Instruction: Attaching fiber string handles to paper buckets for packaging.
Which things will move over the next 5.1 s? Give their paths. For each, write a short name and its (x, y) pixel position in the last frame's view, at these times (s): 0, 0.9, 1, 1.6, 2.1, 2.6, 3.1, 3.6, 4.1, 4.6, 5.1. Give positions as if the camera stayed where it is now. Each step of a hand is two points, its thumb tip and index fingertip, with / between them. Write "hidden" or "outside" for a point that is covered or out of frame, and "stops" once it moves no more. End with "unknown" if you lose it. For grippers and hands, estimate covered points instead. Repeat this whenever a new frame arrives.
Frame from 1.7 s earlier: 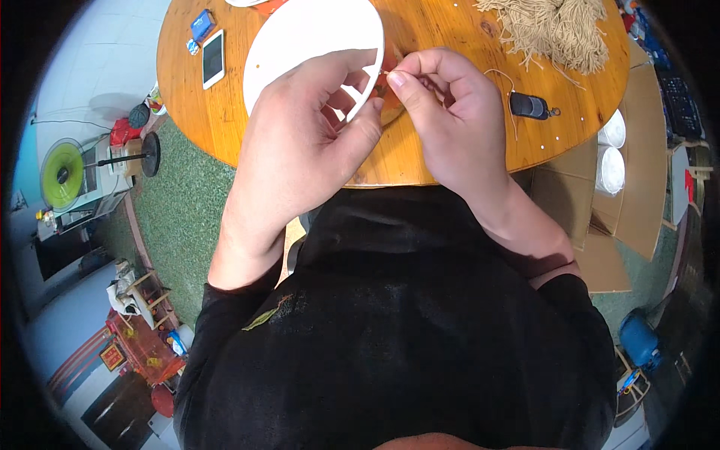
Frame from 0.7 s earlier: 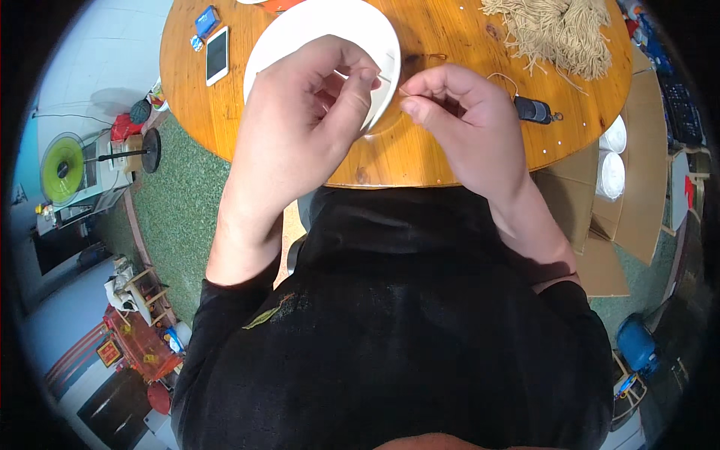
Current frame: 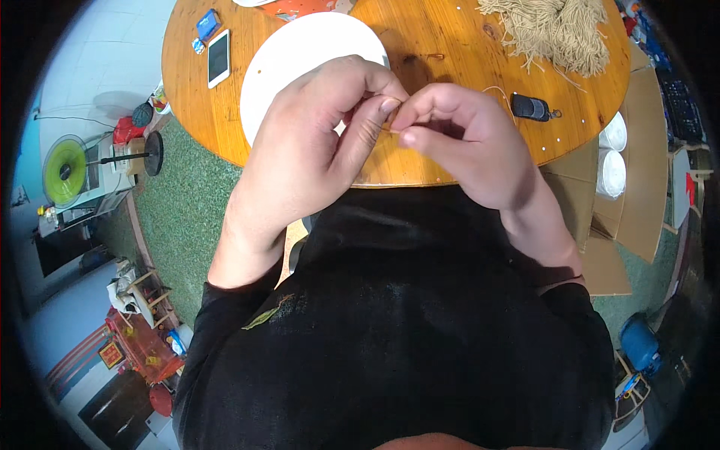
white and orange paper bucket: (315, 77) (325, 89) (323, 91) (319, 90) (325, 94) (329, 98) stops
tan fiber string: (394, 119) (396, 104) (392, 101) (389, 92) (397, 96) (401, 104) (403, 114) (405, 113) (414, 120) (404, 122) (410, 109)
left hand: (388, 104)/(388, 99) (388, 125)/(379, 93) (390, 122)/(383, 96) (380, 103)/(381, 98) (388, 106)/(391, 101) (394, 124)/(396, 115) (392, 129)/(396, 119) (387, 126)/(396, 117) (386, 131)/(397, 118) (394, 133)/(397, 120) (388, 128)/(393, 114)
right hand: (406, 132)/(399, 129) (411, 94)/(407, 79) (407, 91)/(404, 79) (413, 97)/(426, 88) (399, 119)/(406, 115) (405, 113)/(411, 104) (408, 118)/(414, 112) (412, 122)/(418, 97) (435, 108)/(427, 93) (415, 116)/(393, 86) (419, 133)/(421, 124)

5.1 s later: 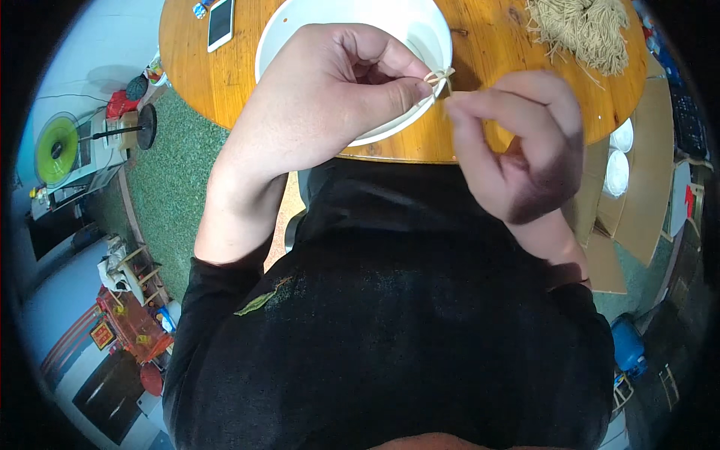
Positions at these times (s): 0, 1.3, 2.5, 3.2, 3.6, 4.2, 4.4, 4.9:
tan fiber string: (442, 78) (434, 74) (432, 83) (428, 84) (424, 86) (418, 96) (417, 95) (423, 92)
left hand: (414, 96)/(420, 82) (411, 90)/(414, 77) (414, 92)/(409, 71) (409, 100)/(404, 91) (398, 95)/(388, 87) (390, 98)/(380, 91) (389, 101)/(382, 93) (365, 104)/(369, 101)
right hand: (451, 103)/(459, 93) (441, 99)/(453, 87) (455, 86)/(429, 80) (450, 93)/(423, 81) (424, 111)/(448, 76) (440, 95)/(448, 82) (425, 112)/(438, 91) (448, 101)/(455, 88)

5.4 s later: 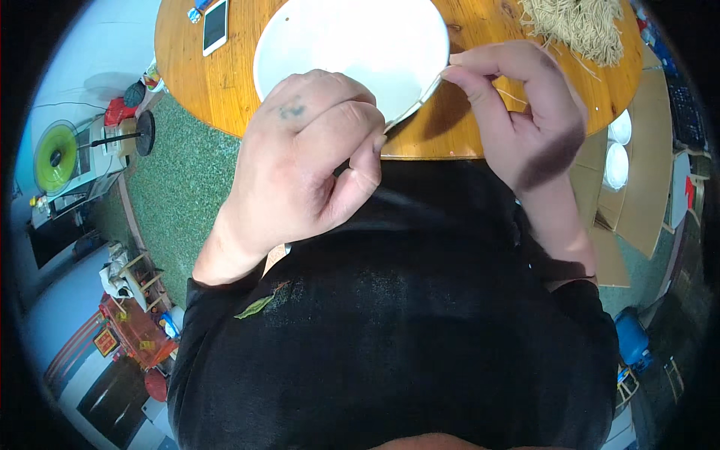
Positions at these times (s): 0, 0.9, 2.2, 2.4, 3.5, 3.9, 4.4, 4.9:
white and orange paper bucket: (351, 56) (360, 49) (365, 59) (363, 57) (356, 68) (360, 70) (358, 70) (354, 74)
tan fiber string: (420, 102) (417, 93) (408, 100) (408, 100) (471, 97) (480, 112) stops
left hand: (367, 139)/(370, 131) (400, 104)/(409, 99) (377, 88)/(391, 60) (374, 96)/(392, 71) (412, 125)/(452, 70) (419, 119)/(450, 83) (419, 117)/(445, 85) (419, 106)/(438, 82)
right hand: (462, 67)/(467, 56) (414, 121)/(431, 96) (421, 106)/(420, 103) (424, 98)/(421, 100) (452, 116)/(446, 117) (459, 126)/(458, 125) (449, 126)/(453, 123) (443, 131)/(459, 130)

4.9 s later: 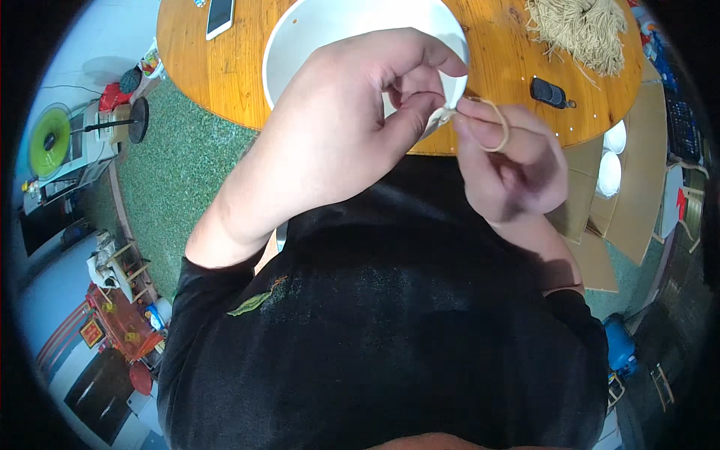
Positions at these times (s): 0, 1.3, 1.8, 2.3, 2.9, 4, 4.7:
white and orange paper bucket: (364, 63) (364, 49) (330, 58) (322, 40) (336, 36) (335, 49) (362, 46)
tan fiber string: (491, 110) (451, 107) (416, 85) (415, 116) (401, 125) (464, 54) (447, 56)
left hand: (429, 99)/(449, 76) (315, 118)/(313, 116) (246, 60)/(236, 50) (418, 189)/(428, 133) (366, 119)/(380, 87) (395, 102)/(395, 73) (405, 122)/(421, 70)
right hand: (450, 125)/(468, 124) (566, 108)/(547, 68) (517, 129)/(508, 102) (470, 189)/(473, 173) (477, 161)/(474, 148) (424, 95)/(426, 83) (452, 129)/(455, 120)

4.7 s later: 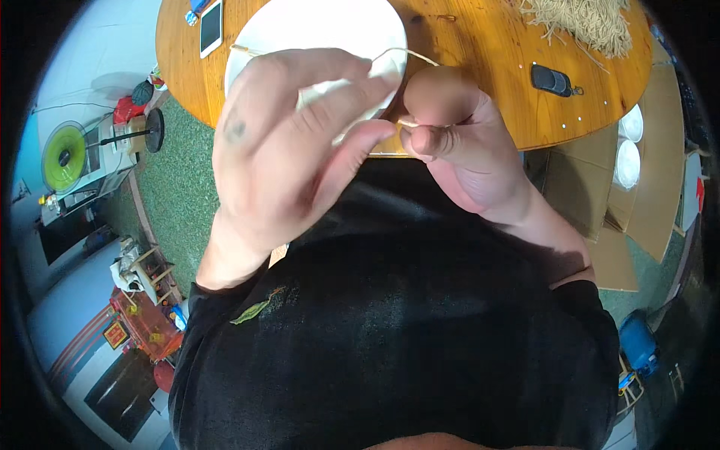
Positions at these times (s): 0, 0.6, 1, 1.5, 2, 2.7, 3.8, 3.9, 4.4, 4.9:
white and orange paper bucket: (315, 61) (315, 61) (315, 61) (315, 61) (315, 61) (323, 64) (335, 64) stops
tan fiber string: (414, 54) (421, 65) (443, 75) (418, 122) (408, 107) (405, 91) (411, 117) (419, 108) (435, 90) (435, 82)
left hand: (377, 132)/(377, 77) (380, 121)/(393, 105) (385, 129)/(406, 110) (387, 123)/(403, 112) (386, 115)/(382, 99) (388, 129)/(387, 81) (370, 107)/(378, 80) (387, 117)/(390, 96) (390, 136)/(397, 117) (364, 141)/(399, 85)
right hand: (426, 135)/(430, 124) (446, 142)/(440, 123) (440, 139)/(436, 96) (411, 134)/(415, 106) (418, 105)/(398, 88) (414, 131)/(422, 123) (462, 122)/(461, 123) (447, 104)/(447, 105) (436, 140)/(442, 138) (420, 141)/(427, 133)

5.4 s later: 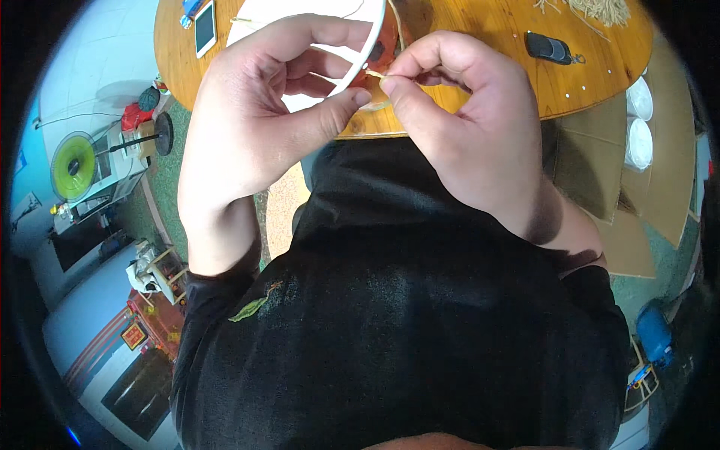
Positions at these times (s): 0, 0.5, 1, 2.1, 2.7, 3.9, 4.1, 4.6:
tan fiber string: (398, 34) (401, 28) (406, 29) (389, 61) (384, 56) (408, 53) (421, 78) (409, 67)
left hand: (355, 104)/(367, 34) (365, 105)/(373, 35) (363, 78)/(378, 48) (372, 62)/(373, 58) (384, 93)/(363, 13) (389, 74)/(383, 60) (397, 74)/(396, 59) (378, 69)/(398, 49)
right hand: (394, 82)/(397, 81) (393, 76)/(396, 75) (390, 81)/(396, 76) (406, 80)/(417, 44) (408, 73)/(422, 45) (431, 68)/(430, 50) (433, 62)/(431, 49) (442, 60)/(434, 42)

